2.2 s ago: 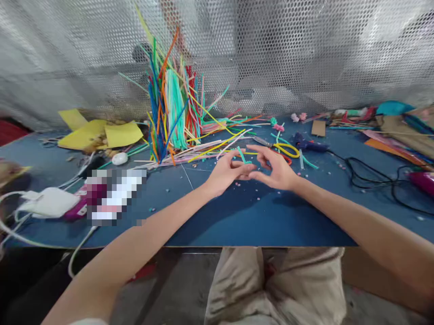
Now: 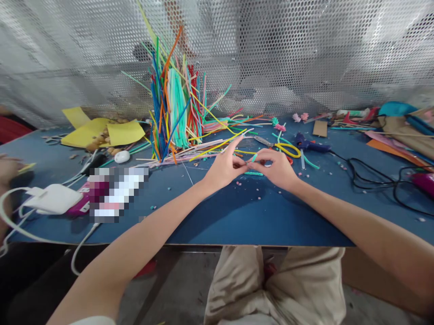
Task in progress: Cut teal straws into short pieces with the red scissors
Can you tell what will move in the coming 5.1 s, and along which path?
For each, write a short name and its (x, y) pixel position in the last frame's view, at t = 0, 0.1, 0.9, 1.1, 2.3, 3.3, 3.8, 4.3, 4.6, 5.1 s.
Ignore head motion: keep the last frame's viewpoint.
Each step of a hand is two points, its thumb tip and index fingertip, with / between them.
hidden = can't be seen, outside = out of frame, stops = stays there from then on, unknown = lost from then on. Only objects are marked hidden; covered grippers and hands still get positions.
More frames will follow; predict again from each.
teal pipe cleaner with coiled end: (252, 161) (252, 161) (252, 163) (251, 162) (236, 149) (235, 147) (238, 151) stops
scissors with red and yellow handles: (278, 148) (278, 148) (278, 148) (278, 148) (276, 152) (274, 153) (268, 164) (266, 165) (266, 164) (267, 157)
short teal pipe cleaner piece: hidden hidden hidden hidden hidden hidden hidden hidden (246, 145) (230, 151)
left hand: (253, 167)/(245, 141) (254, 167)/(245, 140) (258, 170)/(257, 178) (257, 168)/(257, 177) (241, 154)/(243, 163) (241, 151)/(242, 161) (244, 158)/(241, 170) (245, 161)/(243, 173) (244, 160)/(241, 172) (243, 158)/(242, 170)
right hand: (249, 165)/(249, 168) (249, 163)/(249, 166) (250, 163)/(251, 167) (250, 164)/(251, 168) (283, 160)/(288, 157) (267, 167)/(275, 159) (262, 177)/(268, 170) (260, 179)/(266, 171) (259, 178)/(268, 170) (260, 169)/(268, 165)

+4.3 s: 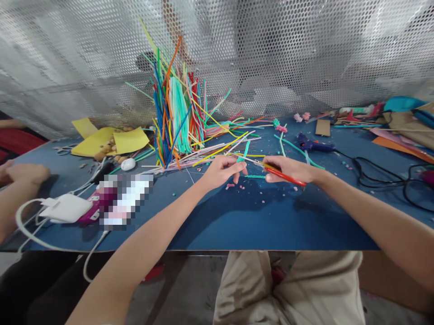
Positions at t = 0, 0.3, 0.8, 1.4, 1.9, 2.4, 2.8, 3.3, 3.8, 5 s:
teal pipe cleaner with coiled end: (241, 159) (241, 158) (239, 158) (247, 162) (250, 168) (251, 169) (250, 166) (252, 168) (257, 167) (253, 164)
scissors with red and yellow handles: (269, 168) (269, 167) (270, 160) (275, 150) stops
short teal pipe cleaner piece: hidden (248, 149) (233, 156) (214, 164) (214, 164) (214, 164) (214, 164) (214, 164) hidden hidden
left hand: (248, 166)/(246, 177) (247, 164)/(244, 176) (245, 162)/(245, 174) (252, 168)/(248, 180) (255, 171)/(249, 184) (256, 176)/(249, 182) (256, 172)/(250, 183) (260, 177)/(254, 185) (260, 178)/(254, 152) (256, 175)/(256, 155)
right hand: (264, 183)/(269, 174) (263, 181)/(271, 173) (264, 172)/(271, 168) (276, 151)/(277, 150) (252, 171)/(248, 167) (254, 171)/(253, 173) (254, 166)/(249, 165) (255, 171)/(253, 172) (254, 164)/(254, 167) (251, 169)/(258, 178)

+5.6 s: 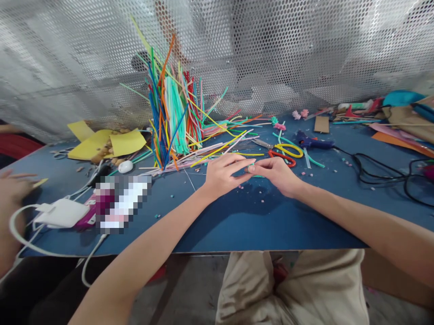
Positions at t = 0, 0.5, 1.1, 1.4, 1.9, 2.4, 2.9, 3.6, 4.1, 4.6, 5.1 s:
left hand: (253, 173)/(254, 162) (253, 175)/(255, 163) (256, 176)/(259, 155) (255, 175)/(257, 157) (255, 175)/(249, 146) (256, 177)/(248, 145) (257, 180)/(251, 146) (255, 177)/(253, 149) (254, 176)/(252, 148) (252, 175)/(250, 148) (253, 175)/(249, 143)
right hand: (249, 171)/(249, 175) (250, 173)/(251, 173) (250, 171)/(256, 175) (249, 172)/(253, 175) (254, 168)/(257, 175) (254, 167)/(255, 176) (250, 171)/(252, 178) (251, 173)/(250, 178) (252, 172)/(253, 176) (255, 167)/(258, 175) (252, 172)/(255, 177)

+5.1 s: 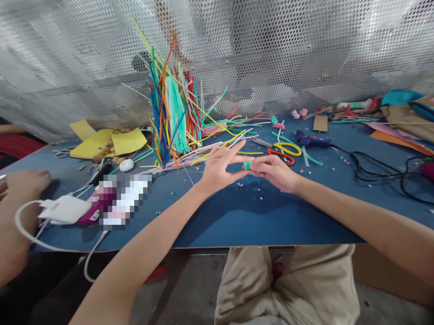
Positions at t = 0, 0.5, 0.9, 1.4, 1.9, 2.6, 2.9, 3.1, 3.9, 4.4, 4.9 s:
teal pipe cleaner with coiled end: (247, 166) (249, 167) (249, 168) (261, 157) (263, 154) (253, 161) hidden hidden hidden (256, 159) (263, 170)
short teal pipe cleaner piece: hidden hidden hidden (212, 163) (213, 162) (249, 154) (248, 154) (246, 156) (248, 159) (237, 148) (243, 151)
left hand: (252, 173)/(247, 141) (252, 173)/(251, 144) (251, 175)/(249, 144) (218, 142)/(218, 142) (215, 164)/(211, 167) (251, 160)/(246, 163) (252, 162)/(244, 163) (253, 163)/(243, 161) (251, 165)/(249, 162) (243, 154)/(241, 155) (248, 157)/(246, 158)
right hand: (250, 169)/(253, 175) (251, 169)/(256, 175) (248, 172)/(251, 177) (259, 159)/(264, 162) (262, 157)/(264, 160) (251, 160)/(252, 168) (251, 161)/(251, 168) (250, 161)/(250, 169) (250, 164)/(249, 169) (258, 162)/(258, 165) (254, 158)/(249, 155)

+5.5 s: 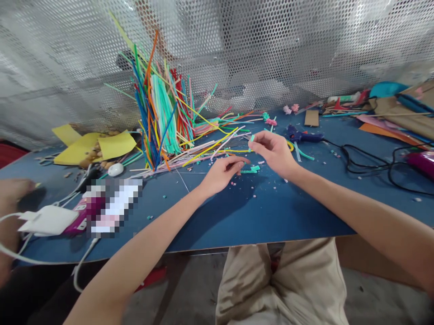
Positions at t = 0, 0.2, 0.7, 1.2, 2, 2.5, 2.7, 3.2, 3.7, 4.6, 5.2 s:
scissors with red and yellow handles: (269, 144) (269, 144) (269, 144) (269, 144) (269, 144) (269, 144) (269, 144) (269, 144) (269, 145) (258, 157) (256, 158)
short teal pipe cleaner piece: (252, 142) (247, 153) (244, 154) (243, 158) (243, 158) (243, 158) (243, 159) (243, 156) (237, 148) (227, 147) (228, 145)
left hand: (247, 163)/(249, 164) (240, 155)/(239, 157) (243, 158)/(242, 160) (243, 161)/(242, 154) (247, 163)/(241, 154) (246, 162)/(243, 155) (246, 161)/(244, 155) (247, 162)/(247, 160) (240, 156)/(241, 155) (233, 152)/(233, 153) (231, 152)/(231, 153)
right hand: (248, 146)/(252, 147) (245, 156)/(249, 154) (242, 159)/(244, 158) (242, 159)/(242, 159) (244, 157)/(243, 157) (244, 155)/(244, 158) (244, 156)/(243, 157) (248, 147)/(244, 145) (272, 153)/(271, 143) (251, 171)/(264, 165) (249, 171)/(261, 165)

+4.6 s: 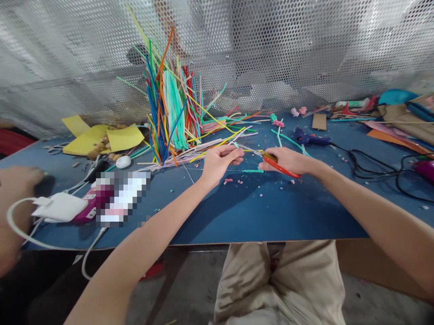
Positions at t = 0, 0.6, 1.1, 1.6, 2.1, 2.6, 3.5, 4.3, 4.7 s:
scissors with red and yellow handles: (266, 156) (264, 157) (262, 158) (261, 159) (280, 139) (283, 141) stops
short teal pipe cleaner piece: (236, 145) (238, 143) (238, 148) (238, 151) (243, 149) (247, 153) hidden hidden hidden
left hand: (242, 150)/(241, 151) (241, 150)/(240, 151) (240, 154)/(240, 155) (242, 152)/(240, 154) (245, 151)/(246, 152) (252, 155)/(251, 158) (249, 159)/(248, 159) (250, 162)/(248, 164) (251, 163)/(248, 165)
right hand: (258, 170)/(271, 164) (256, 170)/(268, 165) (254, 173)/(265, 168) (252, 167)/(274, 168) (279, 144)/(282, 141) (250, 163)/(244, 151) (265, 163)/(258, 163) (263, 170)/(265, 167) (261, 167)/(266, 170)

